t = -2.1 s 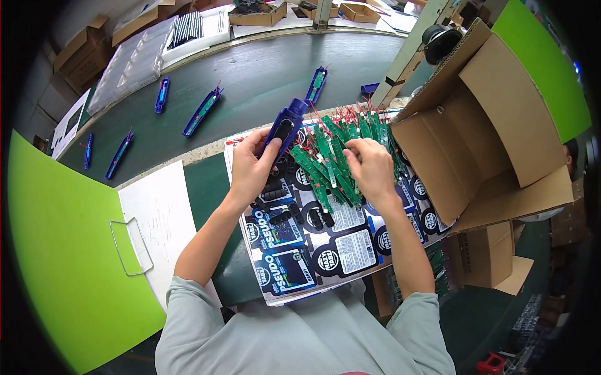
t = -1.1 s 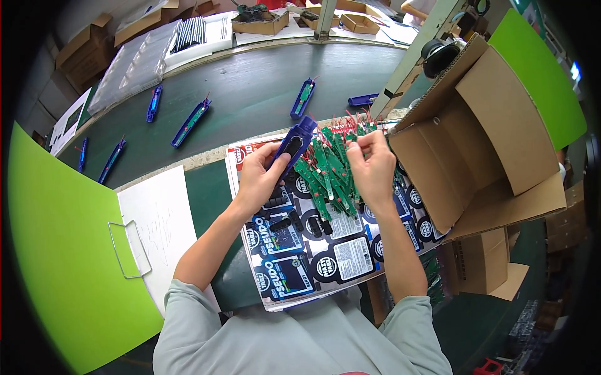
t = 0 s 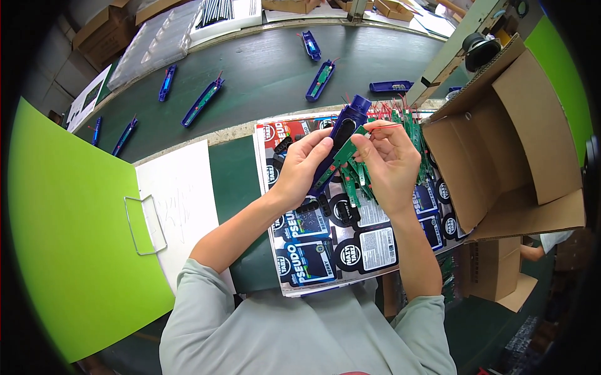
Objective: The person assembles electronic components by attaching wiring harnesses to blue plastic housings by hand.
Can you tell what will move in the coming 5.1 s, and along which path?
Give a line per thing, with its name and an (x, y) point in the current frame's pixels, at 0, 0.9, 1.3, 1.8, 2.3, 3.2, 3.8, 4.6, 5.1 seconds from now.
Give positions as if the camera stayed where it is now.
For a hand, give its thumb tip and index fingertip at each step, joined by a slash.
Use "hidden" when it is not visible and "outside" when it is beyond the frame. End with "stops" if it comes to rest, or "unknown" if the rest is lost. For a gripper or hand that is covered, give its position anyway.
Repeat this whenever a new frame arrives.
blue plastic housing: (340, 141) (350, 146) (326, 129) (342, 139) (308, 111) (368, 64) (388, 76) (373, 73) (373, 73)
blue plastic housing: (390, 86) (390, 86) (390, 86) (390, 86) (390, 86) (390, 86) (390, 86) (342, 79) (349, 130)
green circuit board with wires: (344, 155) (350, 141) (328, 122) (343, 134) (309, 104) (369, 59) (389, 72) (374, 71) (374, 71)
black oval plastic insert: hidden hidden hidden hidden hidden hidden hidden (326, 163) (342, 144)
left hand: (328, 137)/(341, 129) (340, 158)/(347, 141) (323, 133)/(329, 119) (335, 148)/(341, 132) (305, 116)/(311, 104) (364, 65)/(361, 60) (384, 74)/(377, 68) (315, 95)/(312, 90) (328, 152)/(331, 136)
right hand: (355, 139)/(364, 129) (351, 137)/(383, 111) (344, 143)/(361, 124) (345, 131)/(347, 130) (335, 142)/(338, 131) (305, 190)/(302, 177) (299, 200)/(297, 191) (331, 168)/(332, 156) (354, 143)/(360, 135)

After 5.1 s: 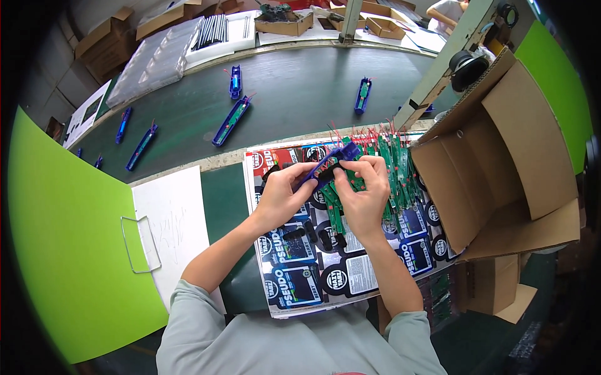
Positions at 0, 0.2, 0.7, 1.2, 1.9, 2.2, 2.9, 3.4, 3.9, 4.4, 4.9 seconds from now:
blue plastic housing: (325, 167) (327, 171) (333, 181) (322, 167) (300, 153) (320, 171) (324, 192) (321, 196) (312, 175) stops
green circuit board with wires: hidden hidden hidden (398, 153) (401, 147) (359, 173) (360, 166) (357, 176) (356, 181) (319, 189) (321, 188)
black oval plastic insert: (327, 173) (327, 176) (333, 184) (320, 166) (308, 146) (325, 166) (337, 182) (338, 183) (323, 165) stops
left hand: (315, 181)/(318, 164) (318, 187)/(322, 171) (321, 184)/(322, 174) (314, 174)/(317, 161) (303, 158)/(309, 151) (319, 176)/(325, 168) (331, 189)/(338, 184) (333, 192)/(343, 188) (319, 174)/(326, 169) (322, 178)/(329, 164) (313, 174)/(325, 160)
right hand: (339, 172)/(345, 164) (336, 171)/(342, 165) (343, 174)/(374, 155) (393, 158)/(397, 150) (405, 150)/(403, 136) (365, 166)/(367, 159) (360, 170)/(370, 165) (367, 173)/(368, 158) (375, 172)/(380, 148) (336, 181)/(340, 176) (338, 179)/(341, 172)

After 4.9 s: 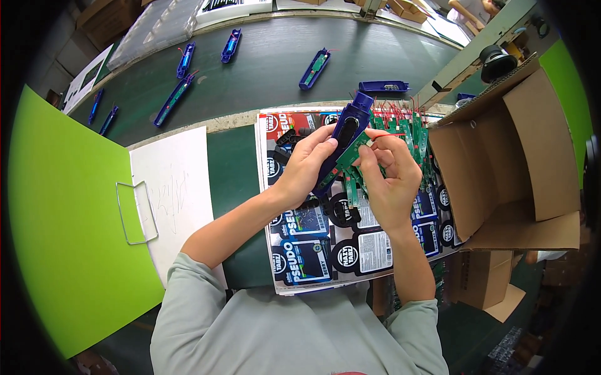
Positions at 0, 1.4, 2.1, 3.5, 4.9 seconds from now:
blue plastic housing: (344, 139) (362, 148) (325, 77) (332, 68) (332, 68)
blue plastic housing: (383, 86) (383, 86) (383, 86) (356, 80) (378, 152)
green circuit board with wires: (348, 156) (362, 146) (324, 69) (333, 66) (333, 66)
black oval plastic insert: hidden hidden hidden (306, 201) (358, 155)
left hand: (334, 141)/(347, 128) (344, 156)/(354, 136) (299, 78)/(303, 68) (340, 83)/(331, 76) (347, 157)/(349, 144)
right hand: (363, 148)/(368, 142) (355, 142)/(375, 122) (294, 190)/(288, 175) (305, 206)/(307, 195) (366, 150)/(398, 127)

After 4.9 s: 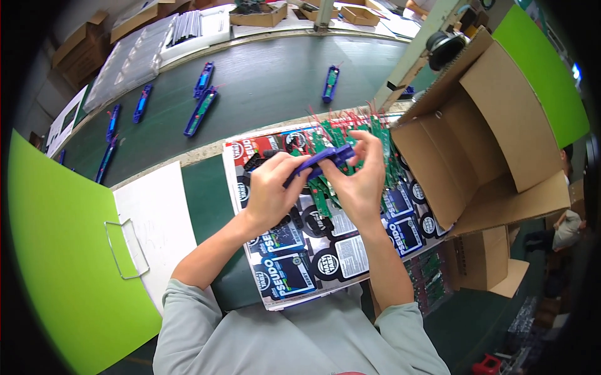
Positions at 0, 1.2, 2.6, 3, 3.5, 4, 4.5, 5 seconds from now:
blue plastic housing: (319, 163) (293, 147) (299, 153) (301, 151) (304, 153) (308, 161) (300, 146) (239, 117)
green circuit board with wires: hidden (331, 139) (329, 160) (305, 168) (302, 168) (311, 154) (301, 140) (240, 110)
black oval plastic insert: (317, 168) (296, 145) (305, 145) (306, 145) (310, 145) hidden hidden hidden
left hand: (307, 171)/(307, 159) (293, 153)/(296, 147) (293, 151)/(308, 141) (294, 150)/(307, 137) (298, 153)/(311, 141) (305, 165)/(313, 145) (297, 156)/(301, 132) (239, 114)/(241, 102)
right hand: (324, 162)/(352, 134) (340, 146)/(338, 129) (355, 150)/(361, 130) (324, 158)/(325, 141) (320, 157)/(319, 142) (317, 159)/(329, 135) (310, 152)/(337, 123) (270, 197)/(270, 193)

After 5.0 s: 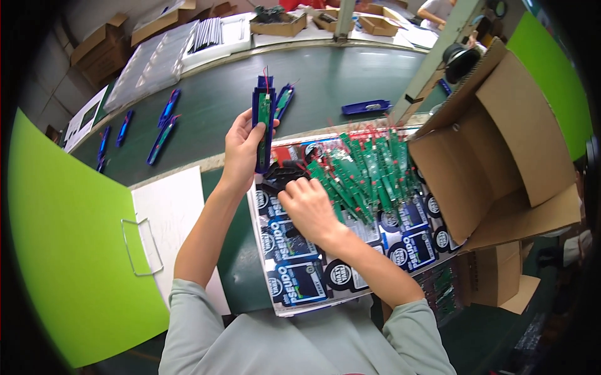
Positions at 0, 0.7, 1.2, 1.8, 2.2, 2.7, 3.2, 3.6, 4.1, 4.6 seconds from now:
blue plastic housing: (263, 124) (358, 81) (388, 94) (373, 93) stops
blue plastic housing: (365, 108) (365, 108) (365, 108) (353, 105) (328, 113) (336, 169) (335, 175) (313, 149) (311, 154) (305, 164)
green circuit board with wires: (264, 117) (359, 76) (388, 90) (373, 91) stops
black oval plastic insert: hidden hidden hidden (297, 213) (323, 190) (336, 178) (335, 184) (315, 153) (318, 158) (326, 157)
left hand: (263, 121)/(265, 110) (354, 82)/(351, 77) (388, 93)/(379, 84) (334, 110)/(333, 105) (300, 132)/(303, 125) (327, 187)/(329, 172) (324, 188)/(322, 178) (310, 164)/(314, 156) (312, 167)/(316, 160) (319, 167)/(326, 158)
right hand: (290, 204)/(290, 199) (297, 219)/(297, 210) (301, 233)/(297, 223) (306, 213)/(303, 204) (332, 189)/(334, 181) (348, 174)/(354, 169) (343, 177)/(364, 151) (381, 158)/(386, 150) (379, 162)/(383, 149) (386, 153)/(386, 138)

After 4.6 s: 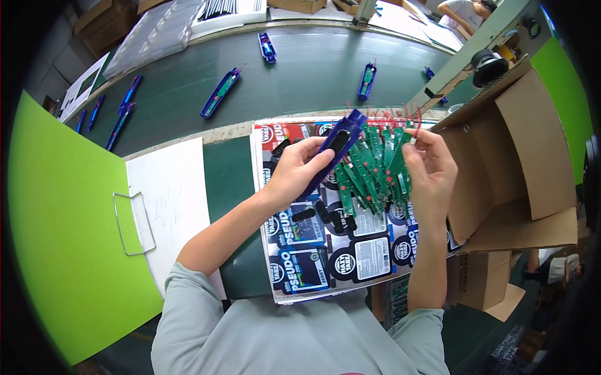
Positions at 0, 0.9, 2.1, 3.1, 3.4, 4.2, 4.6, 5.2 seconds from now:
blue plastic housing: (334, 150) (334, 150) (345, 157) (295, 119) (300, 94) (398, 71) (409, 75) (403, 83)
blue plastic housing: (434, 82) (434, 82) (434, 82) (434, 82) (434, 82) (434, 82) (434, 82) (430, 69)
green circuit board with wires: (399, 155) (338, 163) (343, 151) (291, 114) (295, 87) (397, 67) (410, 72) (404, 81)
left hand: (332, 152)/(338, 143) (329, 147)/(341, 138) (333, 166)/(342, 147) (288, 121)/(295, 109) (297, 95)/(301, 88) (396, 70)/(389, 69) (412, 77)/(404, 64) (380, 73)/(369, 61)
right hand: (406, 147)/(408, 132) (353, 153)/(358, 139) (346, 150)/(363, 134) (318, 201)/(319, 192) (315, 203)/(316, 194) (311, 221)/(315, 208) (304, 230)/(304, 221) (310, 222)/(314, 211)

